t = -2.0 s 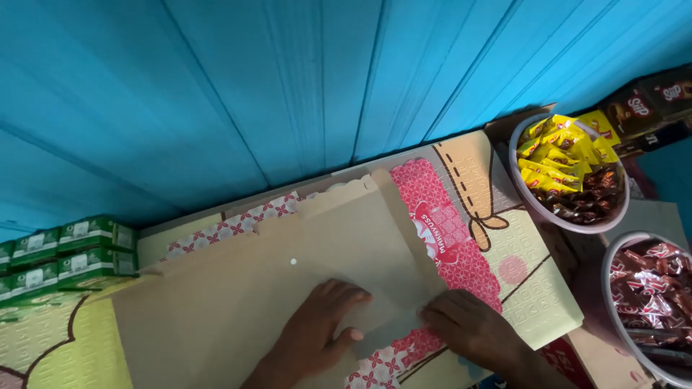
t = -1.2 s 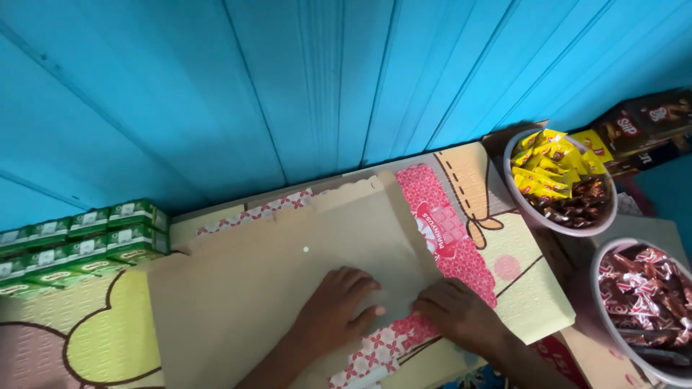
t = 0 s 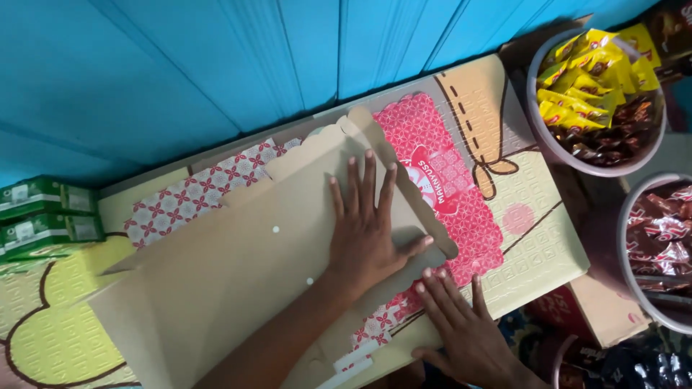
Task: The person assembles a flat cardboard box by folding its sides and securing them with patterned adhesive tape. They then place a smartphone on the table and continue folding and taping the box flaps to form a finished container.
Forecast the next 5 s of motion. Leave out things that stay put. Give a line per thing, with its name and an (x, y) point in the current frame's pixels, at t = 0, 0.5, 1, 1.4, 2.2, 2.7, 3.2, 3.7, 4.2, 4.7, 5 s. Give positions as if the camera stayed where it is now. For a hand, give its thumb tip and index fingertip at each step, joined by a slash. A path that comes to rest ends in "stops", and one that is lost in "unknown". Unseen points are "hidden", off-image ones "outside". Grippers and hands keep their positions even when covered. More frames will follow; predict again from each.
left hand: (436, 238)/(392, 163) (436, 238)/(389, 163) (415, 253)/(375, 180) (415, 250)/(374, 179) (408, 251)/(376, 183) (397, 260)/(375, 195) (400, 260)/(374, 196) (393, 265)/(373, 195) (386, 267)/(375, 197) (374, 280)/(374, 200) (363, 283)/(374, 200)
right hand: (409, 353)/(420, 287) (400, 357)/(405, 288) (395, 368)/(405, 290) (393, 361)/(401, 283) (397, 366)/(399, 293) (391, 360)/(388, 293) (383, 359)/(381, 284) (387, 369)/(388, 295) (385, 361)/(382, 291) (381, 363)/(383, 286) (390, 369)/(392, 297)

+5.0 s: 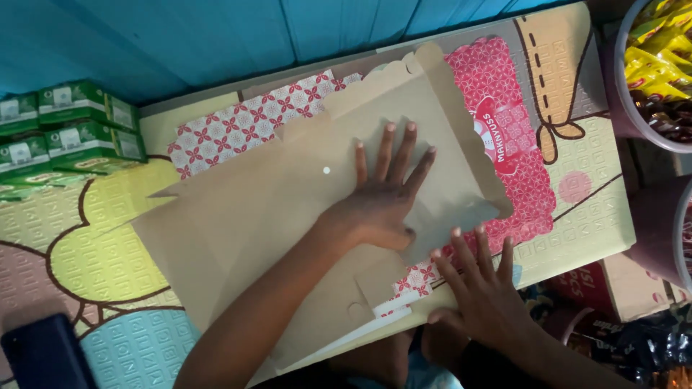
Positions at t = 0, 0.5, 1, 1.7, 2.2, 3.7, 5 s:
left hand: (408, 235)/(431, 150) (400, 233)/(431, 151) (391, 234)/(432, 153) (395, 244)/(431, 154) (394, 246)/(431, 155) (437, 223)/(434, 153) (456, 210)/(447, 146)

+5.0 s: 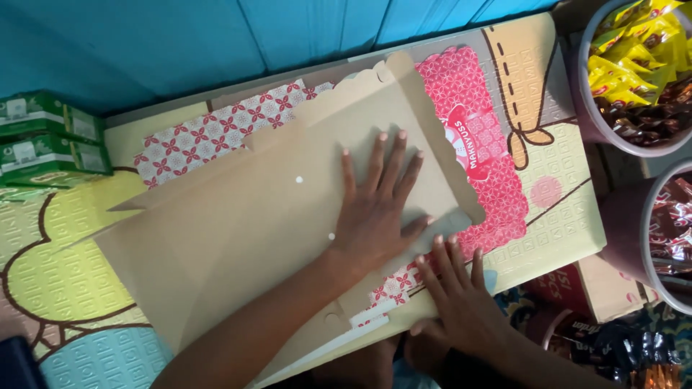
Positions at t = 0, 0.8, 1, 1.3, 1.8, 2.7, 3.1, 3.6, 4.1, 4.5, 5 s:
left hand: (430, 216)/(420, 152) (420, 221)/(448, 209) (436, 221)/(446, 212) (434, 221)/(457, 207) (437, 218)/(456, 203) (397, 151)/(422, 141) (396, 149)/(423, 143) (424, 209)/(450, 180) (412, 217)/(451, 187) (428, 203)/(447, 191) (428, 202)/(446, 195)
right hand: (407, 330)/(420, 258) (409, 331)/(419, 256) (408, 326)/(419, 253) (410, 328)/(420, 256) (413, 326)/(421, 254) (407, 309)/(411, 232) (416, 319)/(421, 256) (405, 308)/(414, 236) (392, 306)/(409, 237) (373, 341)/(379, 264) (372, 335)/(376, 260)

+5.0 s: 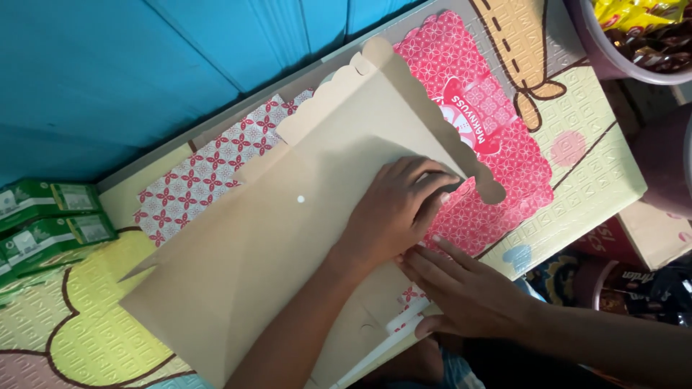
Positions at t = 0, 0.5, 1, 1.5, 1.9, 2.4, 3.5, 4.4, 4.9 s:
left hand: (441, 195)/(459, 183) (441, 195)/(457, 178) (438, 192)/(457, 178) (440, 192)/(456, 179) (442, 197)/(458, 181) (441, 194)/(455, 182) (442, 194)/(455, 181) (445, 196)/(451, 184) (430, 176)/(449, 166)
right hand: (413, 338)/(400, 261) (419, 324)/(410, 251) (427, 318)/(416, 244) (438, 312)/(425, 236) (445, 307)/(432, 233) (448, 292)/(440, 223) (459, 278)/(457, 212) (464, 263)/(465, 201) (464, 301)/(456, 230)

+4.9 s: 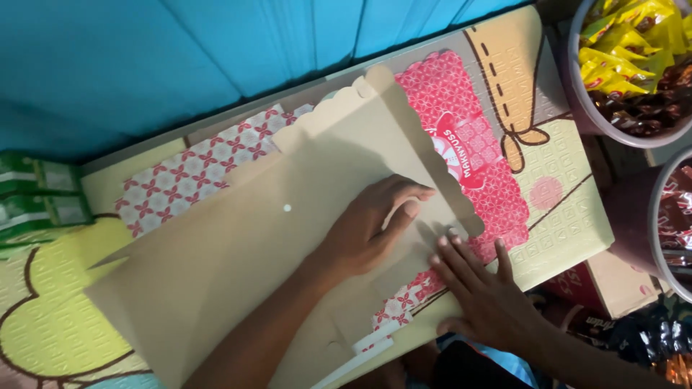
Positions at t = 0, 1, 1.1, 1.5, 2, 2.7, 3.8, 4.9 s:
left hand: (412, 203)/(432, 195) (369, 171)/(407, 164) (366, 169)/(407, 163) (368, 171)/(406, 164) (372, 171)/(408, 164) (374, 173)/(408, 167) (376, 171)/(410, 169) (381, 172)/(410, 170)
right hand: (431, 328)/(433, 257) (407, 306)/(411, 222) (404, 309)/(412, 223) (408, 336)/(413, 253) (410, 340)/(420, 269) (392, 346)/(398, 264) (398, 352)/(393, 276) (387, 342)/(380, 272)

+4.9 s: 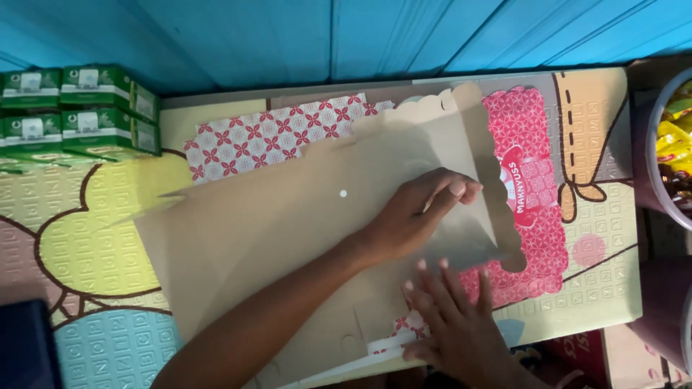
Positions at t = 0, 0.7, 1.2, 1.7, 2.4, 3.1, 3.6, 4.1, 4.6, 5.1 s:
flat cardboard box blank: (330, 231) (332, 230) (330, 232) (324, 251) (406, 316) outside (602, 241) (435, 244) (432, 309) outside
dark blue smartphone: (24, 350) (24, 350) (24, 350) (24, 350) (24, 350) (24, 350) (24, 350) (24, 350) (38, 339) outside
left hand: (455, 186)/(477, 192) (459, 187)/(474, 201) (459, 193)/(474, 200) (474, 219)/(473, 217) (474, 317)/(485, 286) outside outside outside (79, 339)/outside outside
right hand: (397, 354)/(408, 283) (403, 362)/(411, 296) (403, 349)/(409, 287) (439, 312)/(443, 264) (547, 283)/(547, 270) outside (440, 219)/(439, 194) (380, 179)/(358, 179) (338, 269)/(332, 250) outside/(254, 380)

